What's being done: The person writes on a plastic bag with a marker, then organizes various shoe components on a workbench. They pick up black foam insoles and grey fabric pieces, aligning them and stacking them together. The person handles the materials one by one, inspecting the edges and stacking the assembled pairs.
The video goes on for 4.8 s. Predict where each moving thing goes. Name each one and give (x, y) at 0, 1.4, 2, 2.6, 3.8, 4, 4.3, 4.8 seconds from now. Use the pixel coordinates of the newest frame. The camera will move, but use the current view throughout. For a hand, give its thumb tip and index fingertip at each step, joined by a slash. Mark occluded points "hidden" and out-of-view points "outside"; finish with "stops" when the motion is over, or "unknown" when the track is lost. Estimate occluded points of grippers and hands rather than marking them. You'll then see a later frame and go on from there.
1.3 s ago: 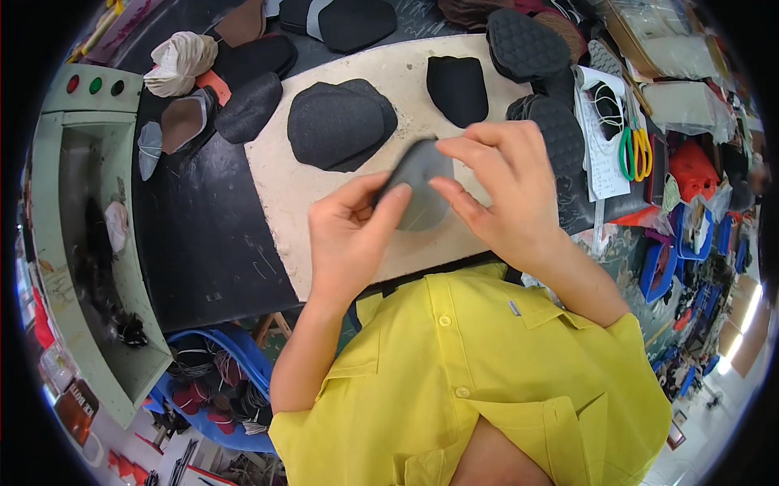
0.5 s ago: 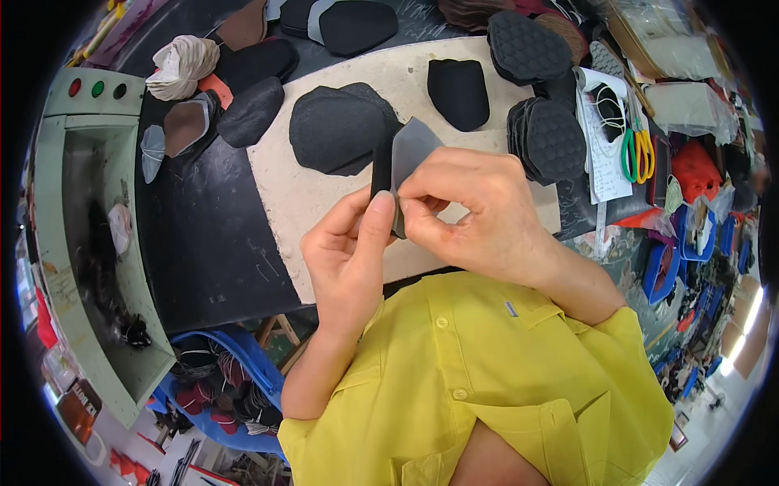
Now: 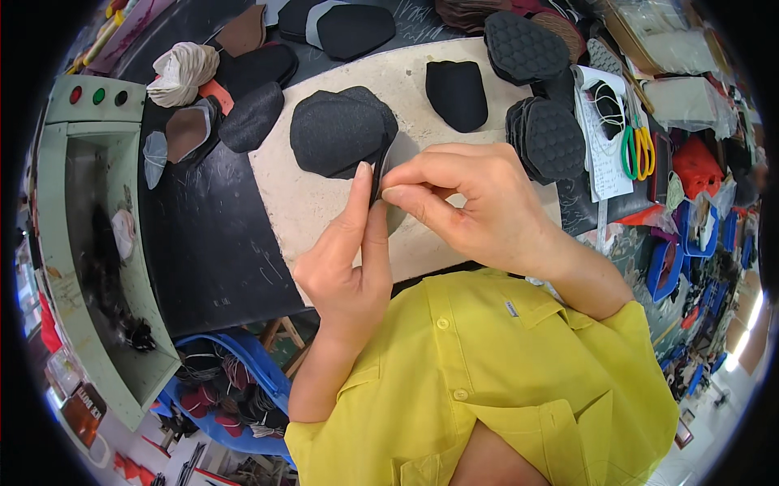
black foam pad: (377, 173) (332, 101) stops
black fabric pieces: (456, 95) (445, 72) (579, 81) stops
black foam pad: (355, 30) (355, 30) (356, 28) (370, 63) (386, 101) (397, 106) (384, 109) (396, 124)
grey backing sheet: hidden hidden hidden (371, 41) hidden hidden hidden (409, 109)
left hand: (370, 206)/(358, 165) (290, 157)/(280, 142) (350, 34)/(322, 12) (341, 50)/(340, 31) (366, 160)/(370, 110) (374, 163)/(375, 112) (367, 168)/(367, 115) (381, 177)/(377, 124)
right hand: (401, 195)/(398, 184) (425, 103)/(442, 95) (613, 72)/(615, 60) (426, 50)/(404, 17) (413, 137)/(405, 148) (405, 140)/(409, 151) (398, 139)/(395, 151) (403, 147)/(401, 157)

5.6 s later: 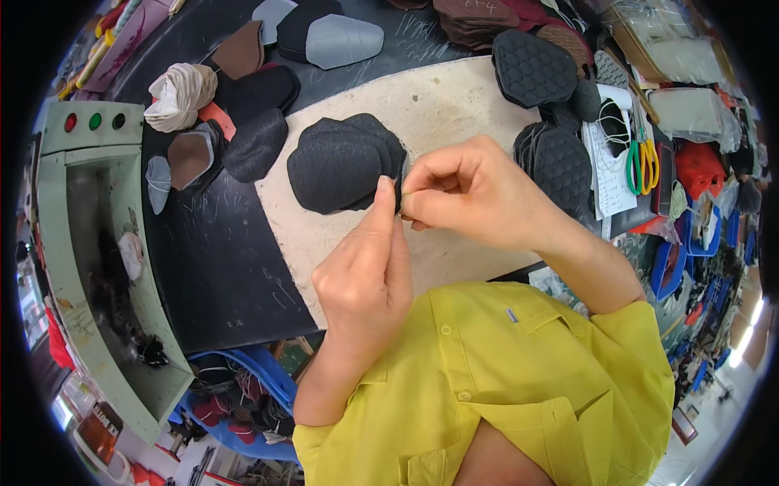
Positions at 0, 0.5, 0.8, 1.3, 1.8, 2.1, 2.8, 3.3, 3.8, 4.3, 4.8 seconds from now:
black foam pad: (399, 185) (394, 188) (386, 193) (361, 198) (237, 169) (328, 166) (316, 153) stops
grey backing sheet: (411, 162) (406, 167) (402, 177) (389, 195) (616, 242) hidden hidden hidden hidden hidden hidden
black foam pad: hidden hidden hidden hidden hidden hidden (250, 124) (285, 169) (341, 178) (345, 198) (349, 200)
grey backing sheet: (343, 40) (343, 40) (343, 40) (343, 40) (343, 40) (343, 40) (340, 97) (360, 137) (387, 173) (392, 194) (398, 235)
left hand: (385, 220)/(387, 176) (386, 223)/(383, 184) (379, 212)/(379, 195) (370, 208)/(367, 187) (216, 194)/(204, 165) (304, 166)/(282, 151) (299, 158)/(282, 112) (342, 200)/(317, 145) (364, 211)/(355, 159) (370, 215)/(370, 171) (364, 207)/(374, 171)
right hand: (408, 207)/(405, 212) (407, 210)/(405, 216) (407, 221)/(409, 217) (402, 214)/(406, 210) (624, 232)/(626, 222) (549, 142)/(548, 118) (341, 74)/(334, 67) (360, 183)/(356, 170) (386, 193)/(381, 193) (385, 197)/(383, 203) (386, 207)/(386, 207)

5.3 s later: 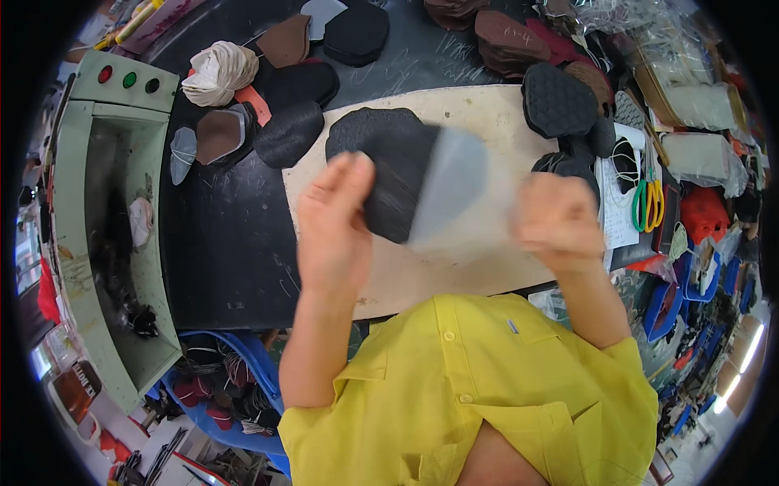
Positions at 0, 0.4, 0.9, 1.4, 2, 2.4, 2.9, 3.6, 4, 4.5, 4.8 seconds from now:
black foam pad: (396, 180) (363, 141) (354, 122) (354, 122) (354, 122) (354, 122) (354, 122) (354, 122) hidden hidden hidden
grey backing sheet: (448, 182) (398, 148) (533, 172) hidden hidden hidden hidden hidden hidden hidden hidden
black foam pad: hidden hidden hidden hidden (334, 42) (265, 5) (311, 60) (252, 99) (374, 137) (363, 123) (363, 123)
grey backing sheet: (321, 16) (321, 16) (321, 16) (321, 16) (338, 27) outside (389, 65) (529, 139) hidden hidden hidden
black foam pad: hidden hidden hidden hidden (346, 35) (346, 35) (346, 35) (346, 35) (346, 35) (349, 43) (316, 60)
black fabric pieces: hidden hidden hidden hidden hidden hidden (345, 27) (345, 27) (345, 27) (347, 41) (311, 52)
black foam pad: (357, 34) (357, 34) (357, 34) (392, 42) (401, 58) stops
left hand: (355, 156)/(370, 145) (349, 126)/(334, 108) (367, 156)/(373, 140) (394, 50)/(373, 21) (306, 55)/(301, 47) (315, 38)/(303, 28) (350, 144)/(352, 103) (225, 144)/(242, 128) (346, 132)/(340, 115) (299, 161)/(295, 148) (289, 110)/(302, 90)
right hand: (552, 243)/(561, 250) (606, 277)/(608, 247) (547, 181)/(543, 174) (474, 77)/(461, 57) (347, 32)/(357, 17) outside/(349, 0) (387, 130)/(380, 113) (552, 133)/(549, 125) (545, 136)/(537, 104) (353, 42)/(359, 23) (340, 46)/(339, 48)

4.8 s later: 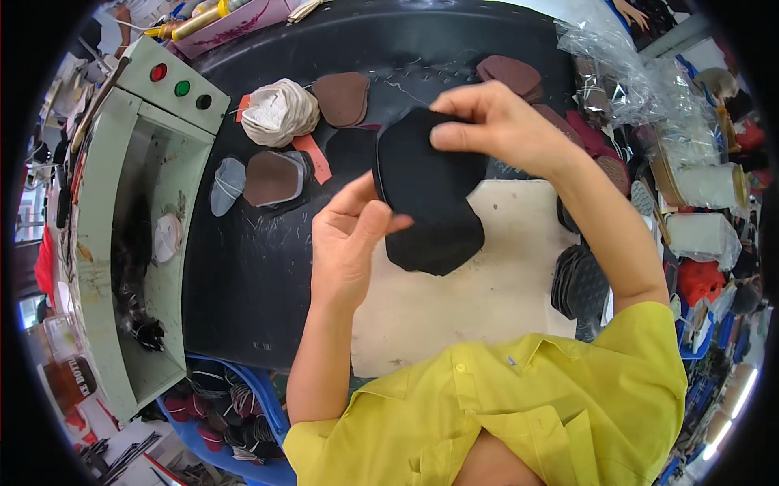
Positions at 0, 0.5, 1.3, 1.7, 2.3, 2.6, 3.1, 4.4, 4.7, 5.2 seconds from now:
black foam pad: (424, 164) (442, 265) (447, 286) (453, 289) (450, 309) (292, 293) (382, 333) (459, 249) (451, 271) (451, 271)
grey backing sheet: hidden hidden hidden hidden (426, 264) (284, 276) (395, 257) hidden hidden hidden
black fabric pieces: (428, 162) (458, 270) (460, 280) (463, 277) (471, 240) (505, 234) hidden hidden (517, 161) hidden
black foam pad: (463, 146) (463, 146) (463, 146) (463, 146) (463, 146) (463, 146) (463, 146) (463, 146) (464, 156) (478, 255)
left hand: (378, 195)/(387, 174) (426, 266)/(441, 252) (422, 273)/(439, 265) (426, 271)/(446, 264) (379, 269)/(395, 251) (244, 295)/(256, 277) (370, 295)/(380, 279) (411, 228)/(399, 213) (364, 249)/(362, 242) (454, 265)/(439, 217)
right hand: (432, 142)/(424, 138) (448, 298)/(458, 240) (460, 297)/(462, 250) (466, 292)/(461, 250) (494, 240)/(477, 223) (523, 214)/(509, 201) (409, 288)/(405, 279) (540, 214)/(542, 195) (459, 152)/(451, 123) (510, 235)/(502, 209)

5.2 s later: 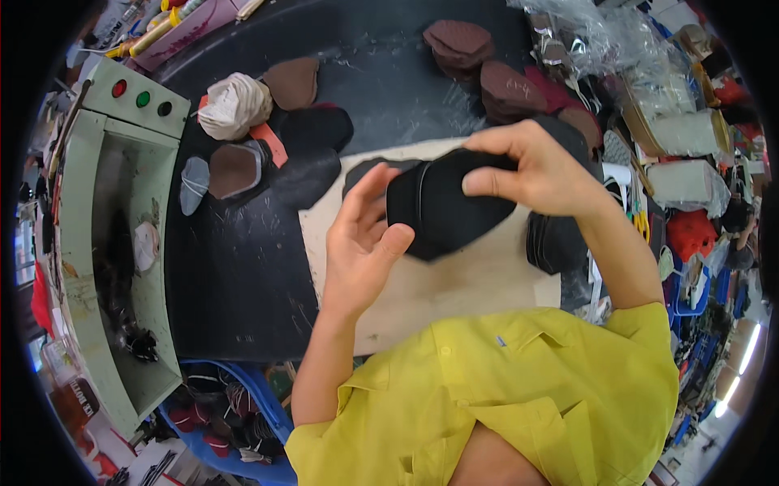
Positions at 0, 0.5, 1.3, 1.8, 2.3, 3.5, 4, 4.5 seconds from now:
black foam pad: (432, 209) (400, 295) (416, 279) (428, 268) (416, 256) (406, 188) (393, 198) (393, 198)
grey backing sheet: hidden hidden (373, 249) (438, 285) (421, 234) hidden hidden hidden
black foam pad: (469, 194) (482, 295) (472, 325) (472, 325) (472, 325) (472, 325) (474, 313) (460, 299)
grey-faced fabric pieces: (469, 194) (482, 295) (472, 325) (472, 325) (472, 325) (472, 325) (472, 312) (458, 294)
left hand: (409, 223)/(391, 178) (375, 278)/(382, 267) (376, 285)/(395, 264) (413, 280)/(408, 242) (405, 277)/(407, 245) (360, 178)/(358, 157) (416, 277)/(410, 251) (438, 284)/(441, 268)
right hand: (466, 185)/(456, 162) (483, 277)/(478, 259) (428, 313)/(418, 252) (447, 257)/(446, 230) (432, 280)/(428, 272) (574, 330)/(579, 321) (466, 298)/(467, 273) (474, 275)/(481, 248)

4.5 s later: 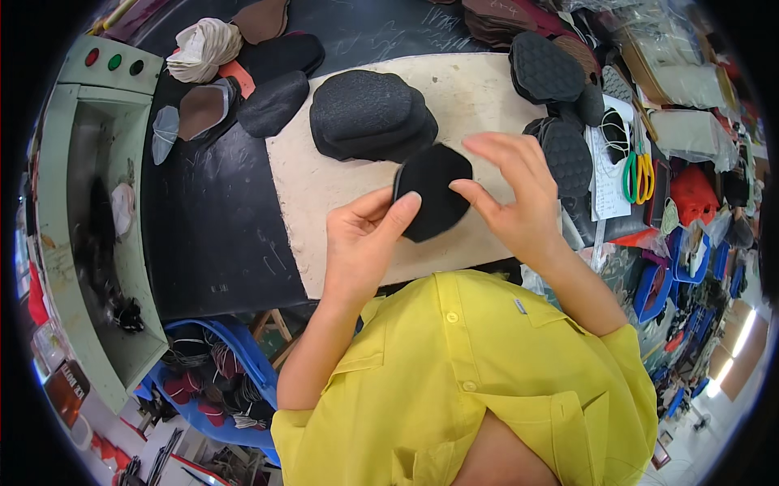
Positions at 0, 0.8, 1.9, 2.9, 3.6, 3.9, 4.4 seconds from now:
black foam pad: (432, 192) (374, 164) (367, 167) (380, 212) (303, 192) (421, 91) (376, 91)
grey backing sheet: hidden hidden hidden (377, 187) (483, 161) hidden hidden
grey-faced fabric pieces: (432, 192) (416, 181) (413, 186) (431, 142) (471, 107) (471, 107) (483, 140)
left hand: (416, 202)/(421, 186) (374, 172)/(411, 165) (376, 177)/(383, 170) (334, 192)/(348, 168) (252, 207)/(246, 198) (323, 85)/(327, 86) (382, 165)/(392, 110)
right hand: (459, 192)/(465, 155) (432, 225)/(431, 157) (414, 216)/(416, 162) (472, 128)/(462, 119) (545, 161)/(545, 172) (628, 250)/(636, 234) (477, 133)/(450, 115)

